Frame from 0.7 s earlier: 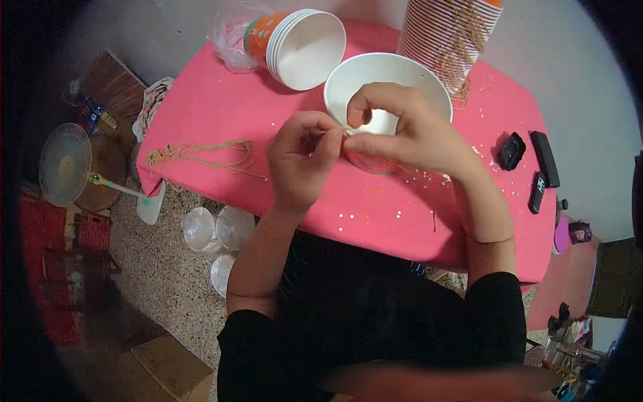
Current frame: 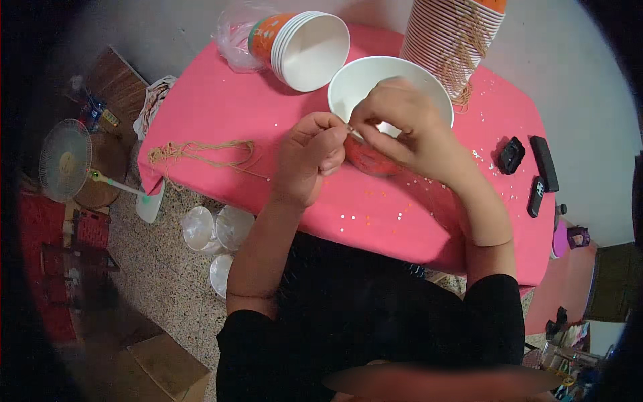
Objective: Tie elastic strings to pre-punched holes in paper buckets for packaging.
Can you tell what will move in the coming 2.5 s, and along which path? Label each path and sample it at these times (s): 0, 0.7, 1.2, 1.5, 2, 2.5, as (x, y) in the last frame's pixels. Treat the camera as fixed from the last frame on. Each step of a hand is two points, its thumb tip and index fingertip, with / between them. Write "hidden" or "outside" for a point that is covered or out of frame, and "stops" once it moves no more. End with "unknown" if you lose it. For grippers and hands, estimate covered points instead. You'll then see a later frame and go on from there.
orange paper bucket with white interior: (390, 109) (390, 109) (390, 109) (390, 109) (379, 112) (378, 117)
gold elastic string: (355, 134) (359, 113) (362, 121) (409, 88) (407, 93) (385, 117)
left hand: (335, 128)/(338, 132) (339, 128)/(333, 114) (347, 133)/(343, 123) (341, 134)/(338, 123) (376, 169)/(378, 142) (323, 126)/(327, 113)
right hand: (362, 130)/(362, 124) (379, 114)/(378, 105) (386, 125)/(379, 113) (434, 83)/(436, 67) (431, 92)/(429, 77) (404, 142)/(404, 128)

